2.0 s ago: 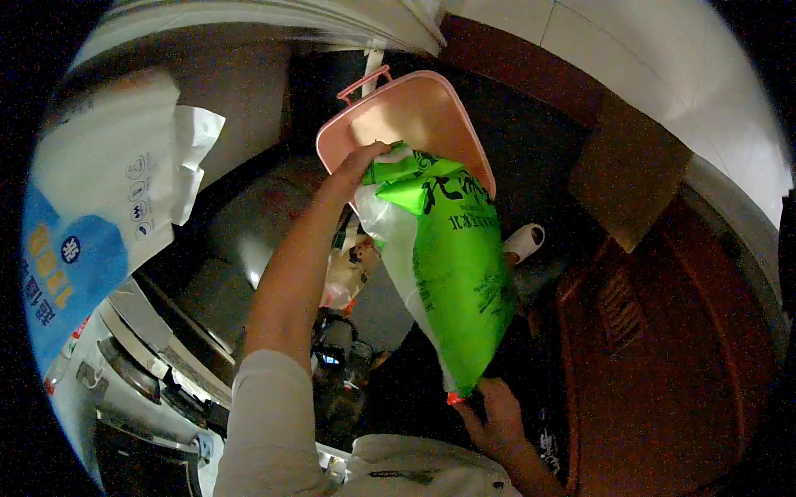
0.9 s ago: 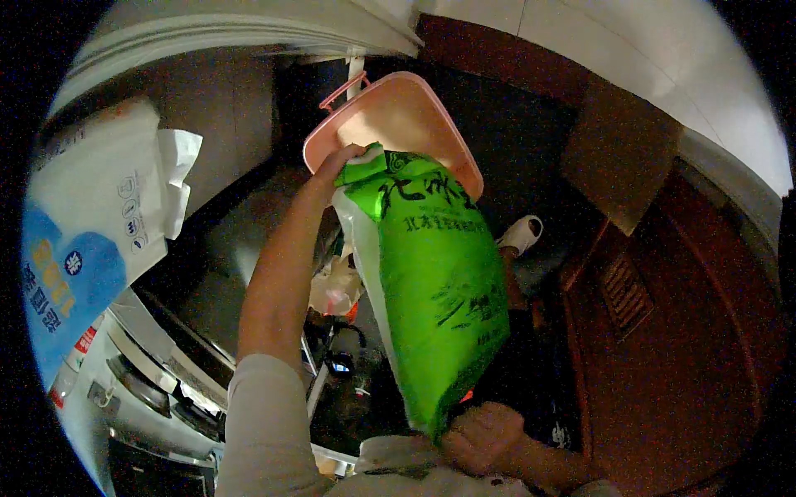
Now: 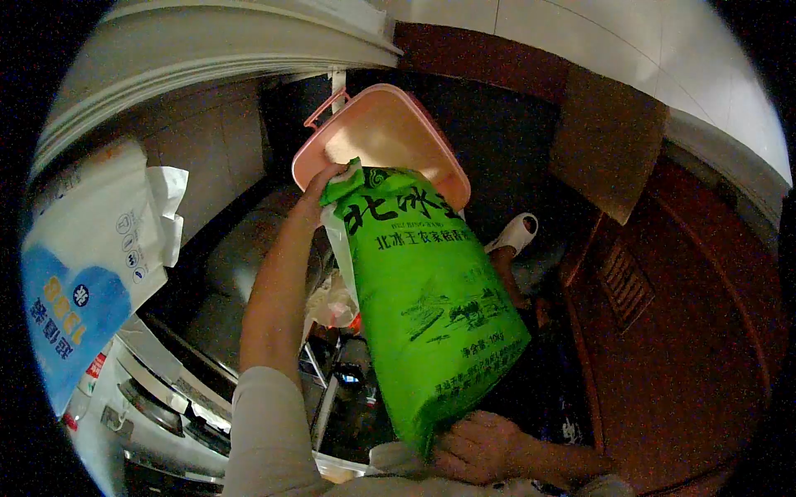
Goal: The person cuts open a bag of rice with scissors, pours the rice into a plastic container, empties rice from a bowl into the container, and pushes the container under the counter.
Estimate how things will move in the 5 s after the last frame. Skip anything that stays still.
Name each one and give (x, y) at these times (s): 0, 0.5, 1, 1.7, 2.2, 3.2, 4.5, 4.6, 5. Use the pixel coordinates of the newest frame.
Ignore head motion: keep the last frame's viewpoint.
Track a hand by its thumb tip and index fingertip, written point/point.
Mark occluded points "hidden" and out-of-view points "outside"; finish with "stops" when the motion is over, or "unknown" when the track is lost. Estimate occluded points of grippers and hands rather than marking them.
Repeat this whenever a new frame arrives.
green and clear plastic rice bag: (425, 292) (424, 274) (427, 274) (421, 277) (422, 276) (448, 280) (498, 292) (507, 296) (528, 328)
left hand: (333, 166)/(346, 170) (339, 169)/(352, 176) (337, 173)/(350, 180) (334, 179)/(349, 184) (324, 180)/(339, 186) (338, 188)/(357, 194) (548, 349)/(533, 337) (554, 364)/(531, 356) (541, 411)/(517, 396)
right hand: (445, 461)/(442, 454) (471, 408)/(469, 380) (524, 302)/(515, 293) (535, 307)/(534, 301) (558, 304)/(550, 297) (572, 304)/(559, 298) (601, 252)/(600, 224) (587, 258)/(590, 196) (613, 176)/(614, 170)

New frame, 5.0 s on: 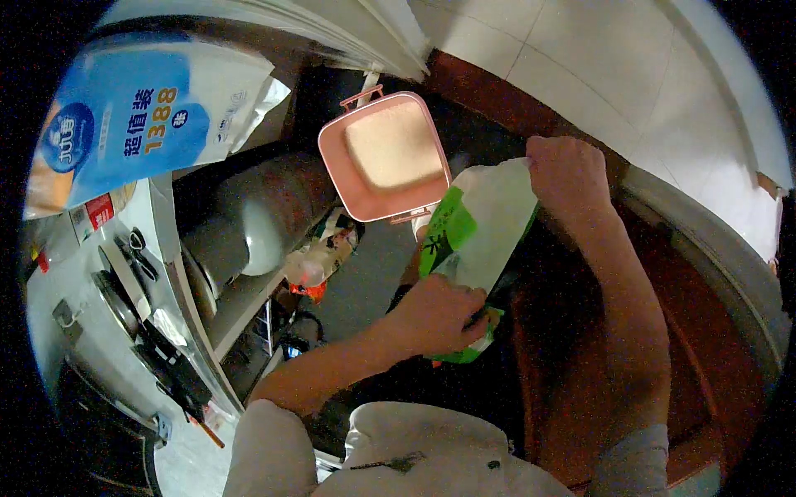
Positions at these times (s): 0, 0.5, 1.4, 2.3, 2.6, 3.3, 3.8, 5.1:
green and clear plastic rice bag: (479, 242) (482, 240) (434, 230) (399, 274) (408, 276) (419, 286) (474, 268) (528, 255)
left hand: (483, 321)/(465, 309) (472, 344)/(452, 327) (439, 356)/(414, 340) (282, 342)/(285, 321) (293, 346)/(302, 321) (366, 387)/(368, 366) (514, 364)/(495, 360) (342, 200)/(372, 194)
right hand: (539, 160)/(542, 160) (569, 179)/(570, 174) (604, 213)/(617, 187) (535, 268)/(535, 253) (513, 261)/(510, 254) (519, 279)/(524, 266) (538, 330)/(543, 299) (666, 324)/(657, 302)

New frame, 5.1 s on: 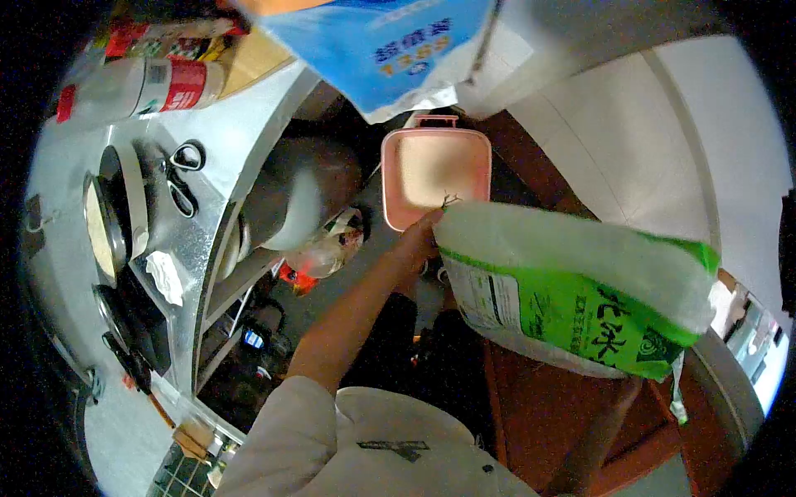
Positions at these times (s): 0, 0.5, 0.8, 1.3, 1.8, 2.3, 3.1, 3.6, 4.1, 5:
green and clear plastic rice bag: (572, 292) (559, 290) (560, 301) (570, 320) (563, 312) (525, 280) (461, 270) (468, 276) (468, 272) (396, 267)
left hand: (443, 211)/(456, 213) (426, 219)/(434, 222) (424, 236)/(427, 239) (445, 251)/(449, 238) (460, 275)/(451, 272) (424, 286)/(423, 282) (416, 310)/(437, 315) (426, 316)/(432, 315) (420, 321)/(430, 326) (403, 327)/(416, 324)
right hand: (643, 353)/(635, 340) (644, 351)/(636, 337) (649, 356)/(639, 342) (646, 376)/(640, 361) (651, 355)/(646, 339) (608, 286)/(610, 278) (490, 210)/(497, 203) (492, 220)/(503, 223) (501, 213)/(511, 222) (424, 338)/(427, 330)

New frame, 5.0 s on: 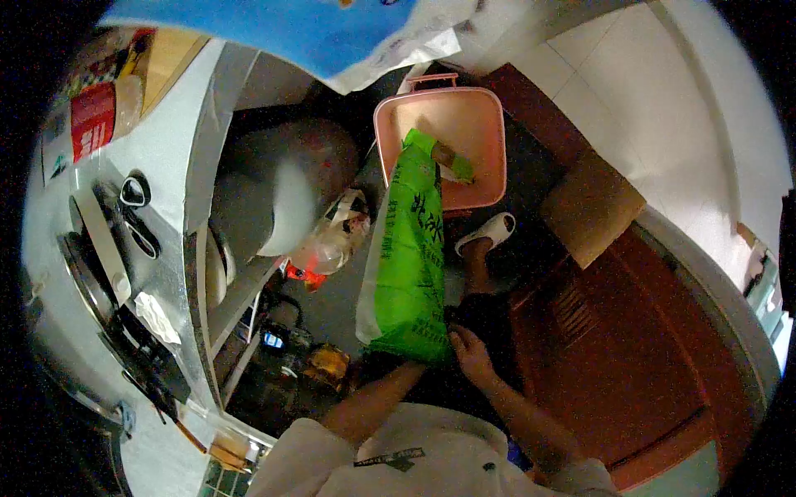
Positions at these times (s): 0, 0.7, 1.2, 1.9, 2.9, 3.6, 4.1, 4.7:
green and clear plastic rice bag: (408, 255) (405, 253) (390, 261) (422, 256) (417, 253) (427, 256) (431, 260) (492, 222)
left hand: (424, 319)/(439, 313) (414, 323)/(427, 317) (409, 323)/(421, 317) (350, 291)/(377, 273) (376, 328)/(358, 285) (390, 334)/(371, 292) (418, 352)/(411, 315) (530, 360)/(514, 312)
right hand: (449, 336)/(452, 324) (448, 318)/(449, 319) (430, 324)/(436, 323) (460, 319)/(462, 314) (471, 314)/(463, 313) (488, 315)/(482, 316) (496, 317)/(497, 312) (516, 283)/(523, 243)

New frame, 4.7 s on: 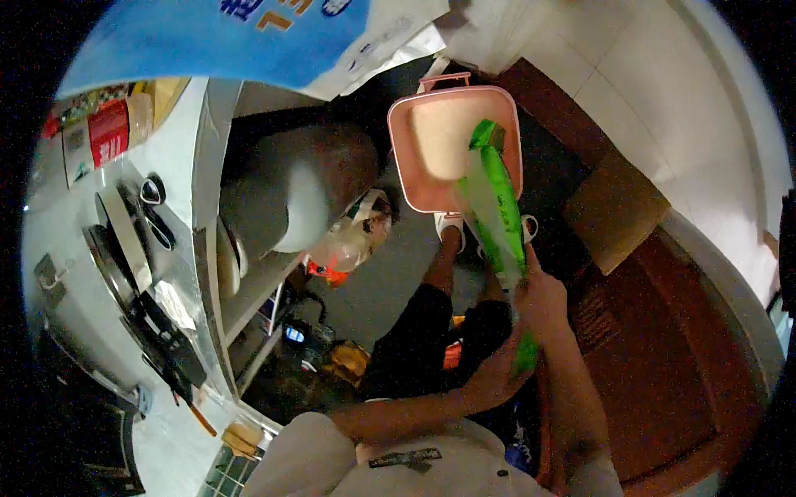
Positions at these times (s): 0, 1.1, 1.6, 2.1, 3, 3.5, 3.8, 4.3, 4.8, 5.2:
green and clear plastic rice bag: (498, 224) (525, 256) (530, 256) (534, 254) hidden hidden hidden outside hidden hidden
left hand: (529, 369)/(516, 319) (493, 256)/(477, 216) (495, 254)/(497, 216) (517, 288)/(522, 274) outside unknown
right hand: (521, 288)/(531, 247) (563, 309)/(562, 297) (558, 324)/(557, 303) (562, 326)/(564, 310) unknown

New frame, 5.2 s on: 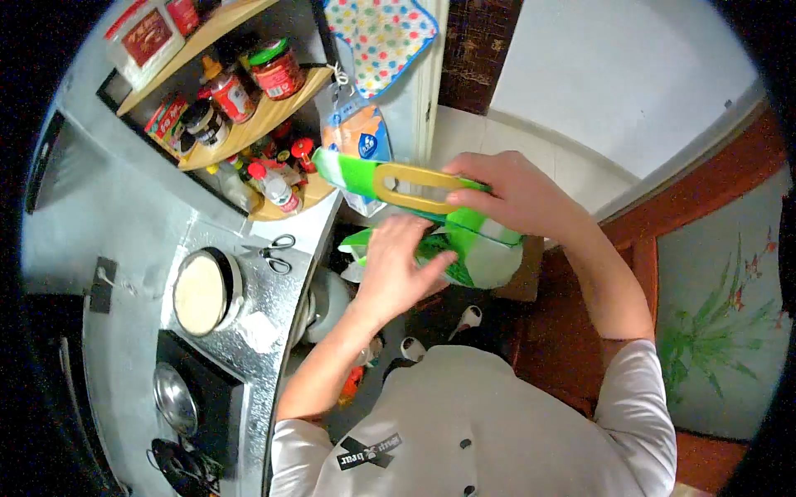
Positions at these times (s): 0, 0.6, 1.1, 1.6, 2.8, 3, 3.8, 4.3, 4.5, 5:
green and clear plastic rice bag: (435, 230) (447, 264) (488, 279) (485, 280) (494, 199) (492, 195) (514, 183) (532, 177) (540, 181) (538, 174)
left hand: (446, 257)/(430, 222) (410, 233)/(405, 230) (479, 215)/(481, 164) (459, 187)/(447, 180) (406, 245)/(361, 190) (402, 203)/(398, 190) (411, 233)/(390, 198) (394, 250)/(402, 232) (416, 268)/(411, 238) (414, 280)/(405, 241)
right hand: (460, 194)/(455, 173) (486, 244)/(480, 200) (484, 251)/(489, 225) (498, 257)/(491, 212) (607, 153)/(602, 131) (622, 140)/(618, 120) (594, 167)/(589, 159) (608, 159)/(597, 153) (606, 163)/(596, 159) (612, 167)/(596, 160)

